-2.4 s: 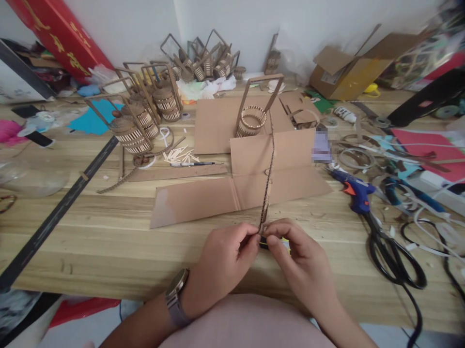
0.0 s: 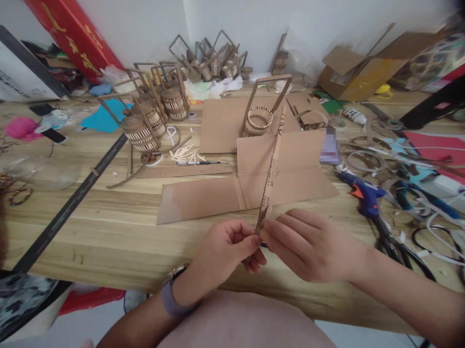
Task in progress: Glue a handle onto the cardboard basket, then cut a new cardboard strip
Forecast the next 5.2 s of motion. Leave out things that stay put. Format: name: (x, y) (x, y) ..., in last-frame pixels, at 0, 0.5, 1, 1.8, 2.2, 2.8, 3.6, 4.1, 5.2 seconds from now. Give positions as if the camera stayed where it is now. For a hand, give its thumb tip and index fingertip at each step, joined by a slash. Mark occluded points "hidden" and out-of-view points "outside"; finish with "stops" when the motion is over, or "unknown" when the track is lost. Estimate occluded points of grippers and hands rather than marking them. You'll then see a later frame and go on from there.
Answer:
long thin cardboard strip: (272, 168) (271, 169) (273, 169) (271, 170) (268, 172) (271, 175) (261, 174) (264, 173) (265, 173)
left hand: (273, 235)/(259, 249) (271, 235)/(259, 245) (269, 241)/(263, 247) (259, 245)/(263, 256) (262, 243)/(264, 249) (261, 239)/(262, 250) (264, 240)/(267, 249) stops
right hand: (269, 239)/(269, 243) (270, 236)/(261, 234) (270, 238)/(265, 239) (270, 240)/(262, 240) (270, 229)/(267, 238) (272, 237)/(266, 231) (273, 237)/(269, 236) (276, 234)/(275, 243) (276, 232)/(274, 235)

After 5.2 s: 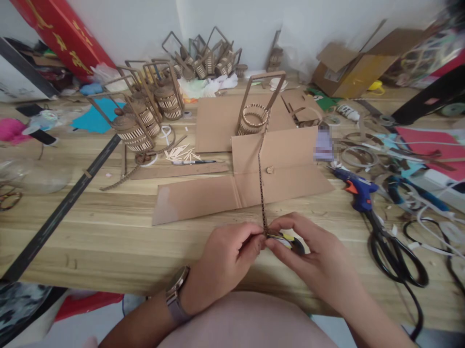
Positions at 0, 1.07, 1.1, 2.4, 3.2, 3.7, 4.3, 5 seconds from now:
left hand: (259, 236)/(265, 246) (254, 233)/(260, 235) (254, 234)/(261, 236) (260, 244)/(264, 245) (257, 239)/(264, 248) (261, 241)/(264, 244) (253, 232)/(264, 236) (256, 233)/(265, 232)
right hand: (272, 230)/(271, 233) (266, 233)/(259, 235) (266, 233)/(259, 235) (274, 236)/(271, 243) (271, 240)/(268, 246) (273, 238)/(271, 244) (266, 236)/(257, 239) (268, 235)/(262, 238)

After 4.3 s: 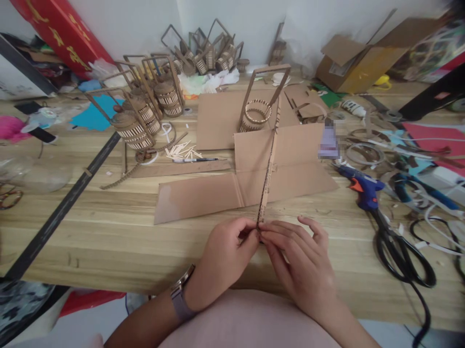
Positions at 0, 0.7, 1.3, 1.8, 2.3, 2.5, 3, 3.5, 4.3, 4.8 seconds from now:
left hand: (256, 231)/(268, 235) (259, 233)/(268, 231) (251, 230)/(258, 244) (252, 224)/(257, 238) (252, 224)/(260, 236) (255, 226)/(263, 235) (254, 229)/(263, 236) (256, 229)/(262, 237) (258, 228)/(262, 242) (264, 230)/(265, 250)
right hand: (270, 236)/(260, 239) (272, 235)/(266, 238) (272, 234)/(265, 239) (292, 270)/(283, 268) (264, 257)/(264, 233) (263, 231)/(260, 222) (274, 232)/(266, 234) (274, 233)/(269, 234) (285, 219)/(284, 217) (285, 244)/(260, 241)

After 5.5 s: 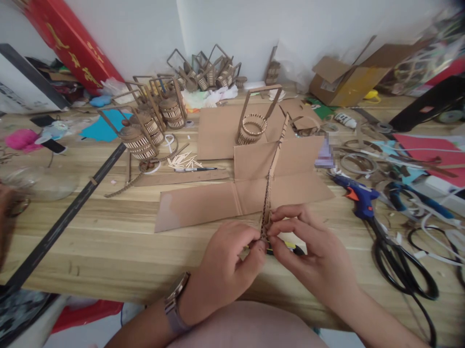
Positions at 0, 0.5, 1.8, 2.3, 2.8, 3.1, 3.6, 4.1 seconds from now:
right hand: (273, 231)/(270, 238) (272, 234)/(268, 238) (275, 238)/(259, 237) (270, 232)/(267, 231) (273, 231)/(267, 238) (276, 231)/(274, 243) (269, 235)/(268, 232) (272, 237)/(270, 245)

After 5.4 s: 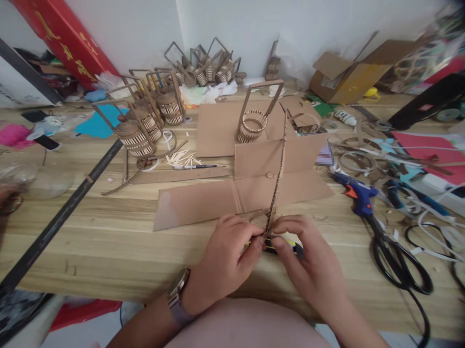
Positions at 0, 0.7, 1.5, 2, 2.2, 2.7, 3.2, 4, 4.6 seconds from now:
long thin cardboard strip: (280, 174) (274, 172) (263, 173) (270, 171) (262, 170) (253, 174) stops
yellow and black utility knife: (288, 245) (288, 245) (288, 245) (288, 245) (279, 242) (286, 233) (277, 234) (276, 232) (276, 230)
left hand: (261, 236)/(266, 243) (264, 238)/(271, 241) (261, 234)/(263, 244) (255, 228)/(258, 240) (248, 220)/(250, 237) (235, 208)/(237, 223) (237, 209)/(236, 228) stops
right hand: (271, 235)/(271, 233) (276, 235)/(273, 234) (276, 236)/(272, 239) (281, 233)/(284, 223) (270, 244)/(275, 231) (283, 238)/(278, 232) (278, 243)/(264, 215) (276, 239)/(263, 213) (275, 238)/(264, 210)

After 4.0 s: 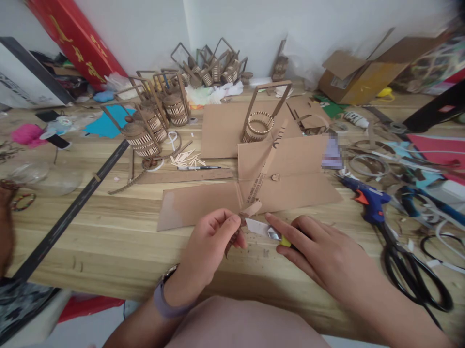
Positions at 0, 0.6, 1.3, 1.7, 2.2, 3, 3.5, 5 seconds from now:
long thin cardboard strip: (260, 178) (261, 178) (261, 177) (268, 176) (266, 173) (264, 174) (264, 176) (252, 184)
yellow and black utility knife: (282, 239) (282, 237) (282, 236) (284, 241) (301, 242) (326, 284) (284, 260) (291, 259)
left hand: (240, 214)/(238, 236) (240, 215)/(239, 237) (241, 215)/(238, 237) (247, 220)/(243, 240) (249, 219)/(252, 236) (256, 222)/(261, 235) (254, 217)/(252, 234) (265, 243)/(265, 257)
right hand: (282, 246)/(268, 218) (280, 245)/(269, 215) (282, 241)/(264, 216) (276, 236)/(251, 215) (279, 238)/(248, 212) (280, 237)/(254, 211) (271, 254)/(260, 228) (276, 242)/(275, 248)

